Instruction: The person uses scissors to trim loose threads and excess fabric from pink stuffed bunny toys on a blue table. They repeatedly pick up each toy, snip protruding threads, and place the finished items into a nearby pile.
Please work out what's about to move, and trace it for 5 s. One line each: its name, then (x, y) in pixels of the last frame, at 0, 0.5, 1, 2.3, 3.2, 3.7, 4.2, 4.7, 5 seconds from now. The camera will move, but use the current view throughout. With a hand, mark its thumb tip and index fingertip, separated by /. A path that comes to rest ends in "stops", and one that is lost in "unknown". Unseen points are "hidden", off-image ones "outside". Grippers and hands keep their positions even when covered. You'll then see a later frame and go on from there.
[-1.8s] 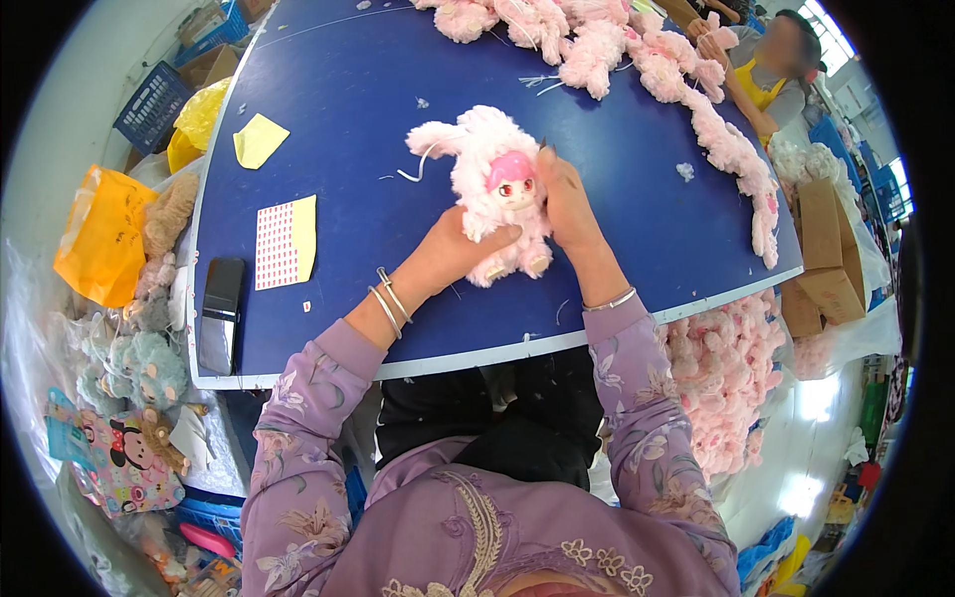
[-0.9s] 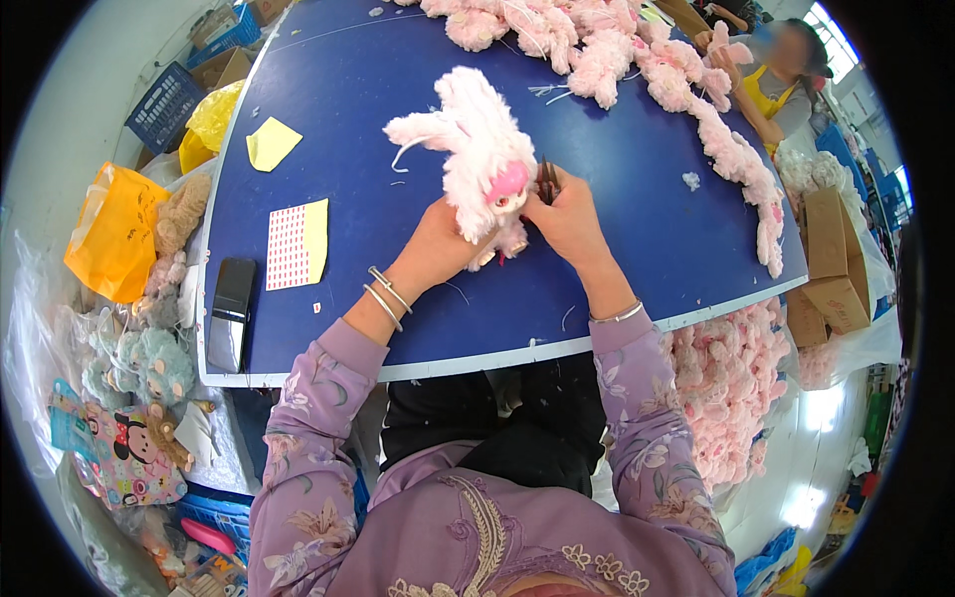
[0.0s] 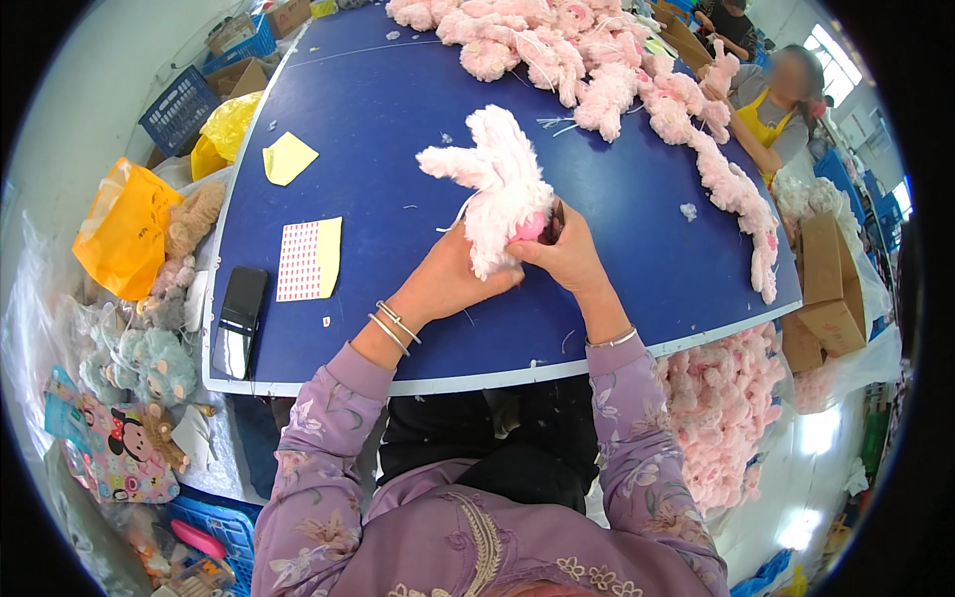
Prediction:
pink plush bunny: (503, 204) (468, 224) (461, 213) (498, 194) hidden hidden hidden hidden hidden
pink plush bunny: (606, 99) (606, 99) (606, 99) (606, 99) (598, 104) (543, 190) (563, 223) (559, 237) (561, 209)
small black thread scissors: (555, 222) (515, 247) hidden (546, 206) (627, 118) (647, 108) (615, 176) (575, 199) (593, 178)
left hand: (514, 274)/(511, 219) (441, 194)/(455, 203) (447, 164)/(433, 175) (478, 122)/(488, 118) (508, 179)/(508, 168) (537, 230)/(535, 186) (525, 192)/(534, 201) (533, 213)/(525, 226) (521, 186)/(529, 204)
right hand: (510, 245)/(517, 194) (469, 270)/(486, 228) (462, 247)/(470, 213) (518, 217)/(524, 197) (614, 117)/(613, 119) (617, 109)/(604, 106) (596, 167)/(597, 190) (551, 231)/(566, 187) (555, 205)/(582, 162)

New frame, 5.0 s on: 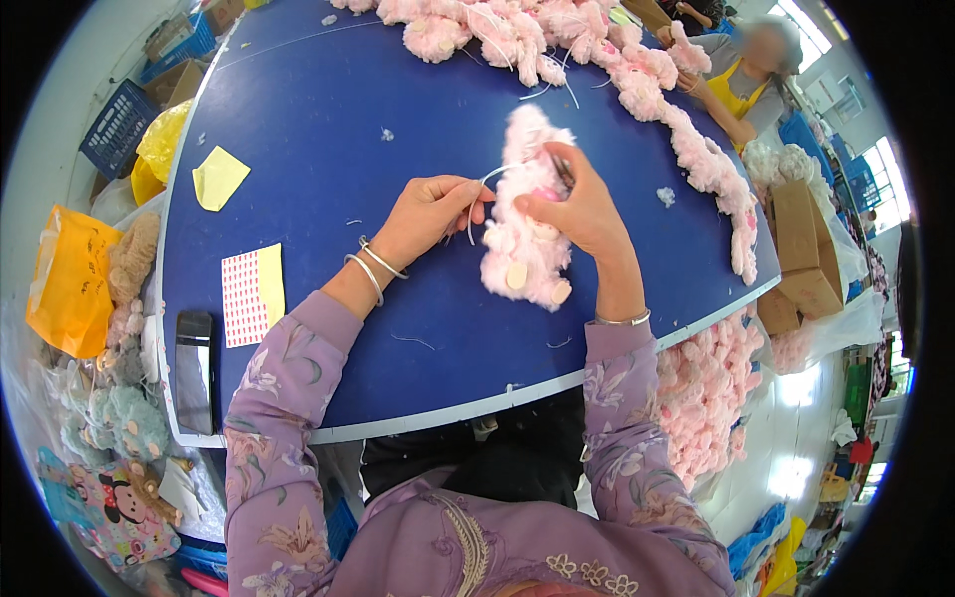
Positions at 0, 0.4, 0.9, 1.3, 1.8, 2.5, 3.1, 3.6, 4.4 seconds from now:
pink plush bunny: (530, 216) (551, 177) (554, 170) (555, 171) (530, 217) (505, 263) (514, 278) (509, 288) (501, 274)
small black thread scissors: (563, 170) (594, 158) (605, 155) (602, 157) (557, 173) (534, 232) (507, 253) (509, 250) (540, 187)
left hand: (479, 186)/(489, 205) (473, 183)/(485, 205) (459, 172)/(471, 191) (454, 176)/(464, 197) (458, 151)/(478, 171) (453, 236)/(473, 242) (453, 241)/(473, 247) (458, 249)/(477, 247) (474, 330)/(455, 281)
right hand: (520, 206)/(548, 151) (537, 173)/(587, 127) (547, 165)/(603, 129) (545, 167)/(599, 131) (517, 197)/(545, 156) (521, 193)/(507, 237) (499, 231)/(507, 273) (496, 219)/(508, 267) (533, 191)/(536, 218)

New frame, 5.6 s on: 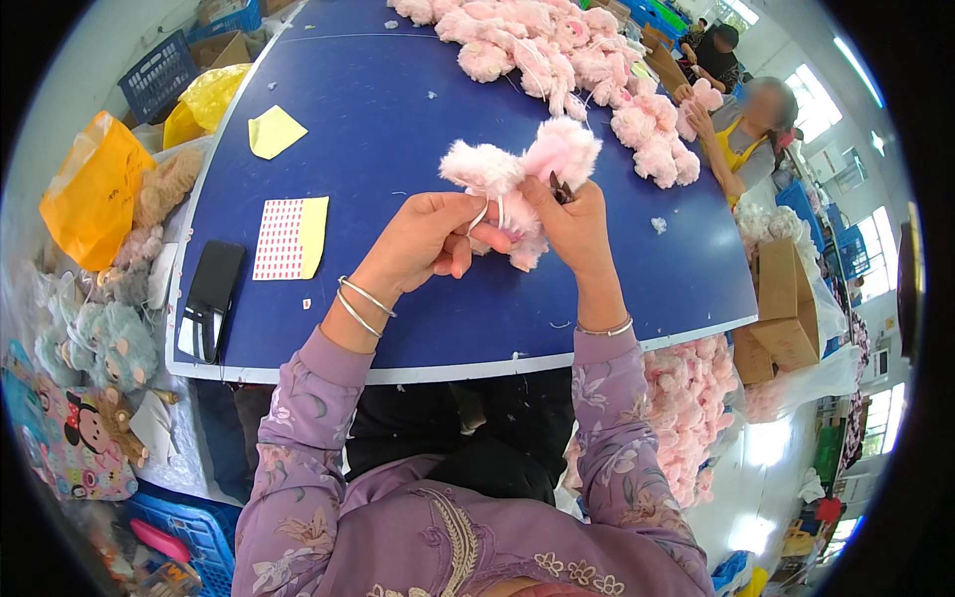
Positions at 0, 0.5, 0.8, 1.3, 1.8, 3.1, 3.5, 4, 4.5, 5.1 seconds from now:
pink plush bunny: (518, 206) (511, 192) (516, 191) (489, 226) (484, 230) (487, 223) stops
small black thread scissors: (561, 190) (556, 174) (573, 159) (569, 196) (499, 241) (499, 242) (510, 245) stops
left hand: (475, 195)/(494, 218) (496, 216)/(497, 250) (505, 234)/(507, 270) (483, 220)/(509, 243) (491, 221)/(514, 239) (498, 224)/(518, 246) (504, 225)/(520, 245) stops
right hand: (525, 183)/(524, 188) (522, 170)/(524, 185) (543, 156)/(541, 178) (575, 173)/(553, 205) (510, 244)/(524, 265) (511, 244)/(532, 264) (522, 245)/(539, 266) (520, 254)/(529, 267) (520, 253)/(534, 270) (515, 257)/(537, 273)

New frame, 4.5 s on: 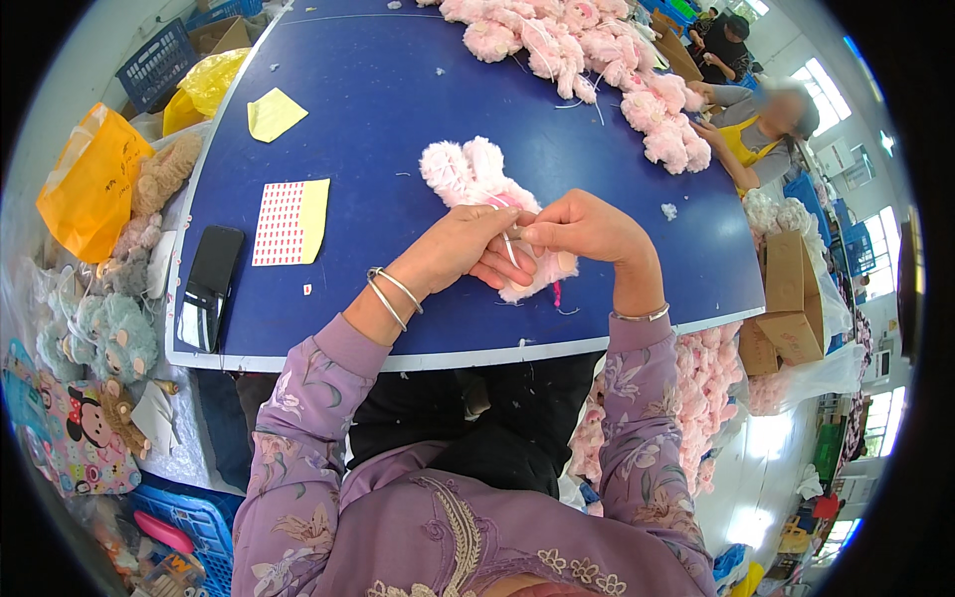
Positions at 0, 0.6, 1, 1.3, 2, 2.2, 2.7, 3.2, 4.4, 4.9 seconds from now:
pink plush bunny: (500, 209) (501, 209) (505, 223) (505, 223) (539, 165) (519, 155) (477, 135) (459, 132) (527, 140) (754, 422)
small black thread scissors: (519, 228) (519, 229) (602, 159) (548, 172) hidden hidden hidden (537, 185) (602, 189) (611, 167)
left hand: (515, 206)/(530, 231) (514, 207)/(529, 230) (523, 346)/(532, 353) (465, 242)/(445, 266) (512, 223)/(492, 162) (490, 205)/(473, 161) (472, 191)/(449, 157) (475, 181)/(474, 182) (480, 189)/(483, 173) (499, 183)/(504, 170)
right hand: (528, 236)/(542, 254) (523, 240)/(545, 257) (614, 134)/(587, 158) (528, 173)/(526, 193) (527, 208)/(560, 135) (558, 161)/(544, 158) (535, 170)/(533, 169) (519, 176)/(506, 189) (569, 183)/(579, 179) (599, 160)/(588, 168)

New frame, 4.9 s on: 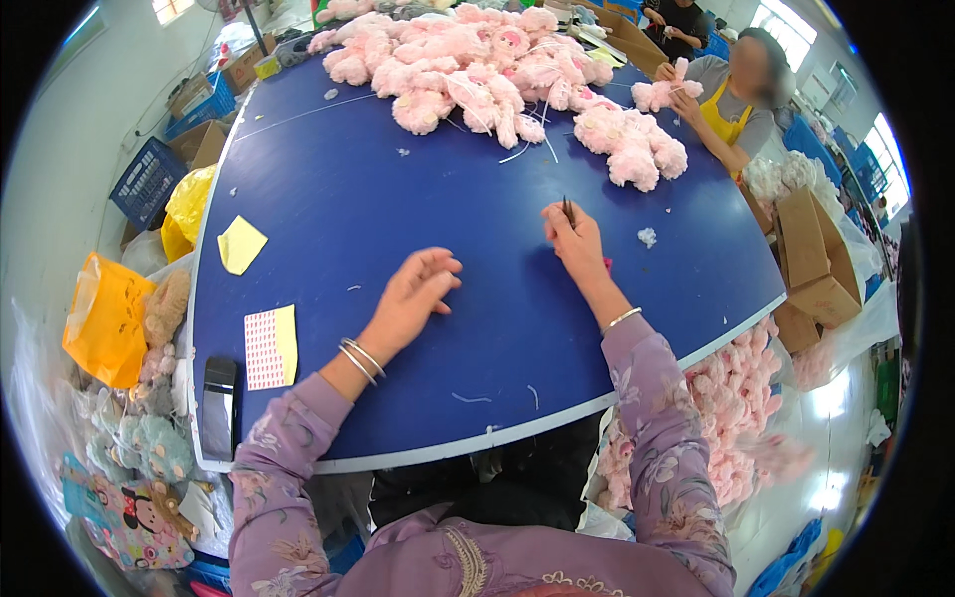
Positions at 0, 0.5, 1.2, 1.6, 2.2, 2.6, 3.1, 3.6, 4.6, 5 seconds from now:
small black thread scissors: (569, 213) (543, 249) (526, 275) (528, 275) (524, 274) (535, 271) (545, 274) (545, 269) (538, 267) (526, 254)
bunch of pink plush bunnies: (460, 99) (460, 99) (549, 183) (562, 204) stops
bunch of pink plush bunnies: (506, 49) (506, 49) (506, 49) (528, 73) (553, 113) (549, 130) stops
pink plush bunny: hidden hidden (372, 50) (372, 50) (372, 50) (372, 50) (378, 51) (464, 108) (456, 146) (476, 175)
pink plush bunny: hidden hidden hidden hidden hidden hidden hidden (371, 51) (383, 61) (463, 102)
left hand: (443, 275)/(450, 256) (382, 37)/(361, 29) (552, 167)/(556, 152) (506, 90)/(485, 75) (527, 170)/(522, 163) (384, 79)/(362, 63) (411, 80)/(395, 61) (473, 152)/(488, 128) (377, 90)/(360, 78) (464, 125)/(455, 104)
right hand: (554, 210)/(544, 221) (523, 242)/(522, 248) (513, 279)/(513, 270) (514, 279)/(513, 270) (513, 279)/(512, 269) (519, 274)/(518, 265) (526, 276)/(523, 270) (524, 269)/(523, 264) (523, 269)/(522, 265) (513, 258)/(513, 253)

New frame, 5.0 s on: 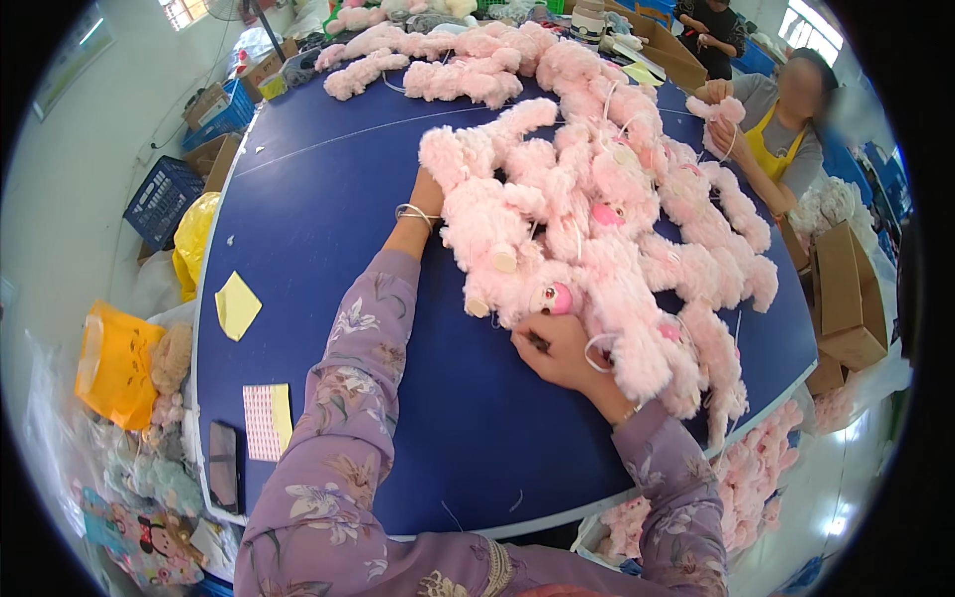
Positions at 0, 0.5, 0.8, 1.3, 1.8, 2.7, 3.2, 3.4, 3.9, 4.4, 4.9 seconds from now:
small black thread scissors: (537, 342) (526, 345) (527, 397) (493, 397) (445, 397) (452, 398) (454, 405) (454, 406) (448, 413) (445, 425) hidden
pink plush bunny: (488, 234) (508, 245) (532, 357) stops
pink plush bunny: (470, 149) (421, 280) (464, 350) (385, 446) (357, 460) (367, 423) (369, 425) (356, 441) (360, 466) (354, 467) (355, 473)
left hand: (476, 168)/(466, 142) (440, 260)/(422, 252) (462, 339)/(423, 307) (363, 401)/(383, 372) (387, 427)/(400, 389) (381, 414)/(380, 374) (379, 416)/(376, 377) (392, 434)/(376, 378) (402, 445)/(393, 396) (400, 444)/(395, 401) (362, 381)/(363, 362)
right hand: (522, 344)/(522, 340) (517, 351)/(526, 342) (514, 404)/(525, 395) (521, 448)/(512, 454) (405, 409)/(411, 375) (427, 414)/(418, 394) (426, 422)/(415, 383) (435, 424)/(427, 400) (412, 440)/(412, 394) (409, 451)/(409, 390) (404, 472)/(397, 418)

